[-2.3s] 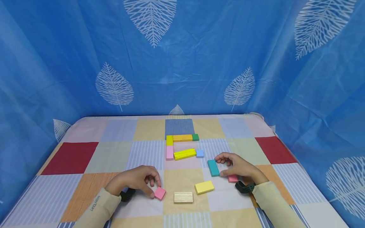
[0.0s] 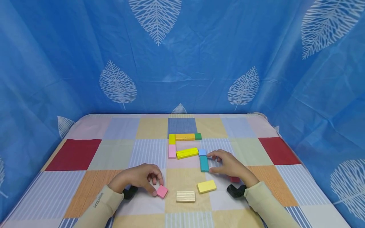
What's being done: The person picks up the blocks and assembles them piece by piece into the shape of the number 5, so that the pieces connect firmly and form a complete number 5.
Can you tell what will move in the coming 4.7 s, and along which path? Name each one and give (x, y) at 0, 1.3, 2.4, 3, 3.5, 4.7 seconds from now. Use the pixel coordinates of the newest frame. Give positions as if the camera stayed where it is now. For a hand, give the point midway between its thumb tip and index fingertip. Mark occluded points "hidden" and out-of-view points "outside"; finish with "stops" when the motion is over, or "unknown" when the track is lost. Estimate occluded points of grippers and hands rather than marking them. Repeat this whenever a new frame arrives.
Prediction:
pale yellow rectangular block: (206, 186) (206, 186) (206, 186) (203, 183) (202, 181) (201, 177)
right hand: (209, 165) (209, 164) (210, 188) (207, 184) (205, 181) (204, 178)

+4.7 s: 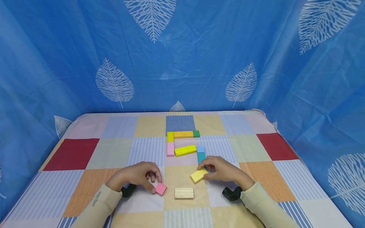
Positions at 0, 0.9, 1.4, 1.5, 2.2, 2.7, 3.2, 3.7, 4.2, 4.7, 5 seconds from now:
striped natural wood block: (184, 193) (184, 193) (184, 193) (184, 193) (184, 193) (184, 192) (182, 187) (182, 182) stops
right hand: (202, 175) (201, 174) (195, 175) (193, 177) (186, 194) (186, 194) (186, 188) (186, 184) stops

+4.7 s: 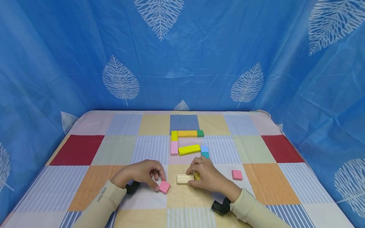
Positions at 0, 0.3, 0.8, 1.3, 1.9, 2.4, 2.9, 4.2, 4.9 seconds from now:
small pink square block: (164, 187) (164, 187) (164, 187) (164, 187) (164, 187) (164, 187) (166, 186) (171, 178) (172, 178)
left hand: (162, 187) (161, 187) (161, 187) (161, 187) (161, 187) (161, 187) (163, 187) (169, 181) (170, 181)
right hand: (189, 181) (189, 181) (198, 171) (223, 166) (237, 168) (238, 175) (238, 176) stops

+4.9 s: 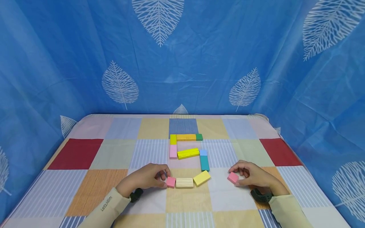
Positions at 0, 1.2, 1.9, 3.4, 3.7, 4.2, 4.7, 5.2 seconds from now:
small pink square block: (233, 178) (223, 172) (204, 165) (180, 168) stops
right hand: (234, 179) (225, 173) (207, 166) (182, 170) (186, 167) (198, 164) (205, 167) (209, 171)

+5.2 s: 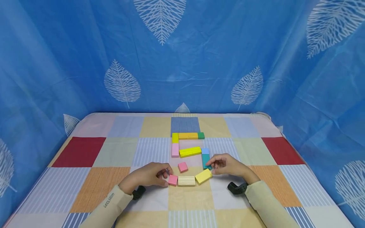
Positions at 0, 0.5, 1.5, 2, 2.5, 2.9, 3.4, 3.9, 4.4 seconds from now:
small pink square block: (182, 167) (182, 167) (182, 167) (182, 167) (183, 166) (181, 166) (173, 166) (167, 168) (167, 171)
left hand: (171, 182) (171, 182) (172, 176) (182, 167) (184, 169) (183, 168) (175, 169) (168, 170) (168, 173)

